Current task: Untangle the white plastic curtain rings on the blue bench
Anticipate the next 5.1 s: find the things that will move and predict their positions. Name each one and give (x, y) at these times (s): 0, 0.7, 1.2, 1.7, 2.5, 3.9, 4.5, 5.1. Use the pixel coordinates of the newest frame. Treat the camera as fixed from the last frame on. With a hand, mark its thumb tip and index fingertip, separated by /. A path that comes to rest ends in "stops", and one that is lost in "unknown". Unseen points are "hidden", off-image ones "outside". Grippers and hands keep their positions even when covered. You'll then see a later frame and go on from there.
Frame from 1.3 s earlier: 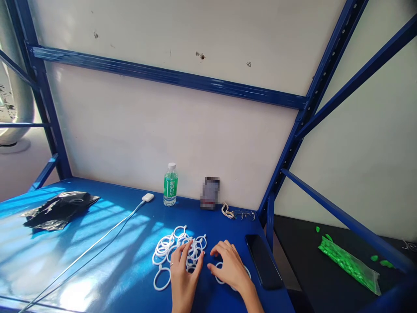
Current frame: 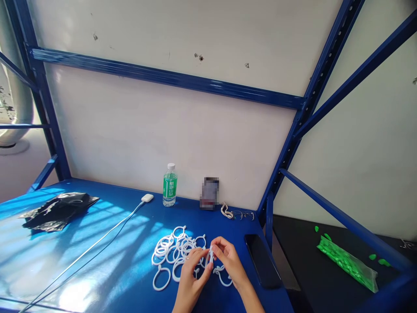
white plastic curtain ring: hidden hidden hidden (217, 263) (208, 254) stops
white plastic curtain ring: (225, 276) (225, 276) (225, 276) (225, 276) (225, 276) (225, 276) (226, 275) (219, 264)
left hand: (211, 262)/(212, 253) (211, 262)/(212, 254) (208, 258)/(206, 248) (193, 253)/(189, 241) (211, 261)/(208, 244) (213, 263)/(213, 254) (193, 252)/(189, 240) (210, 261)/(209, 246)
right hand: (213, 244)/(211, 248) (213, 245)/(204, 256) (212, 242)/(207, 247) (221, 254)/(217, 256) (210, 245)/(213, 250) (210, 246)/(206, 257) (219, 275)/(222, 266) (215, 248)/(217, 252)

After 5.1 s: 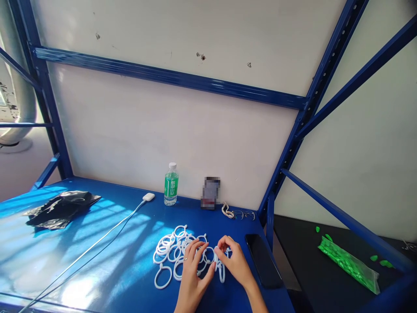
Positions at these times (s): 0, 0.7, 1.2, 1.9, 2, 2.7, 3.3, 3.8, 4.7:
white plastic curtain ring: (220, 263) (213, 257) (213, 257) (213, 258) (212, 257) (208, 255) hidden hidden hidden
white plastic curtain ring: (222, 273) (218, 274) (218, 274) (218, 274) (218, 274) (213, 270) (212, 253) (210, 259) (211, 258)
left hand: (211, 260)/(210, 245) (214, 265)/(214, 251) (214, 265)/(213, 249) (215, 265)/(214, 253) (215, 264)/(213, 252) (195, 252)/(193, 238) (210, 259)/(211, 254) (207, 256)/(211, 260) (213, 261)/(215, 252)
right hand: (216, 247)/(218, 252) (215, 246)/(206, 253) (214, 246)/(206, 251) (213, 247)/(206, 256) (213, 246)/(206, 254) (211, 273)/(211, 270) (217, 242)/(219, 249) (215, 249)/(211, 246) (214, 245)/(205, 256)

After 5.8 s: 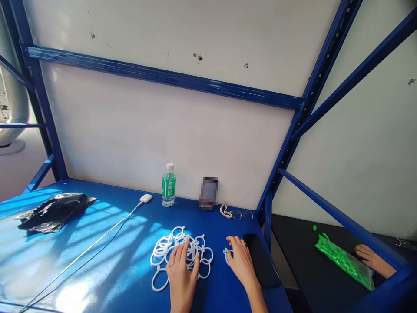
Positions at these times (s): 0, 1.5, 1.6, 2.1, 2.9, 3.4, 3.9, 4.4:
pile of white curtain rings: (177, 247) (177, 247) (177, 247) (177, 247) (177, 247) (180, 260) (190, 268) (225, 268)
white plastic curtain ring: (229, 256) (210, 257) (211, 257) (211, 259) (207, 254) hidden hidden hidden
left hand: (195, 253)/(190, 239) (213, 264)/(213, 251) (212, 264)/(213, 251) (213, 264)/(215, 255) (188, 261)/(189, 247) (172, 248)/(172, 232) (180, 247)/(185, 232) (217, 239)/(218, 225)
right hand: (231, 249)/(225, 240) (212, 247)/(204, 255) (213, 246)/(205, 255) (211, 247)/(205, 257) (212, 243)/(209, 244) (185, 263)/(186, 238) (188, 255)/(185, 248) (231, 254)/(228, 241)

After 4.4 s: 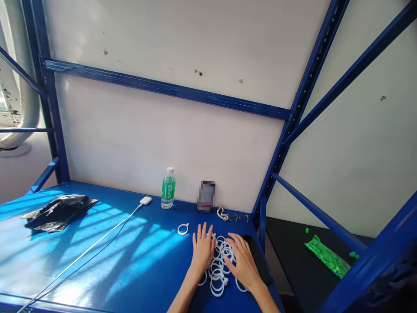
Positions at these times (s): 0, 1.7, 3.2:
pile of white curtain rings: (220, 263) (230, 254) (230, 254)
white plastic curtain ring: (183, 230) (201, 238) (209, 235)
left hand: (214, 240)/(215, 227) (206, 229)/(206, 239) (210, 234)/(206, 245)
right hand: (226, 252)/(224, 241) (190, 264)/(177, 260) (214, 233)/(219, 247)

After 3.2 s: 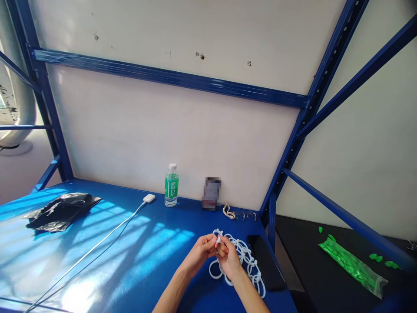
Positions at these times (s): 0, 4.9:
white plastic curtain ring: (217, 241) (191, 241)
left hand: (217, 237)/(213, 248) (206, 244)/(210, 247)

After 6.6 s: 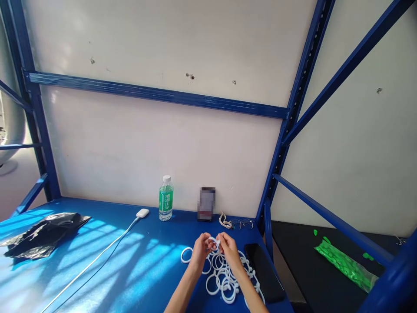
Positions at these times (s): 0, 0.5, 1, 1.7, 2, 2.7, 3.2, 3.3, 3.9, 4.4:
white plastic curtain ring: (213, 244) (206, 258) (217, 246) (216, 247) (196, 242) hidden hidden hidden hidden hidden
left hand: (209, 234)/(209, 240) (206, 231)/(202, 243) (218, 240)/(214, 249) (214, 242)/(206, 253) (200, 236)/(198, 249) (203, 258)/(207, 257) (214, 247)/(213, 249) (217, 247)/(213, 248) (218, 246)/(211, 257) (209, 239)/(204, 249)
right hand: (218, 235)/(216, 245) (208, 260)/(206, 259) (218, 243)/(218, 251) (223, 243)/(223, 255) (213, 258)/(210, 259) (216, 263)/(215, 264) (217, 247)/(215, 252) (217, 246)/(215, 250) (220, 247)/(223, 258) (219, 245)/(217, 249)

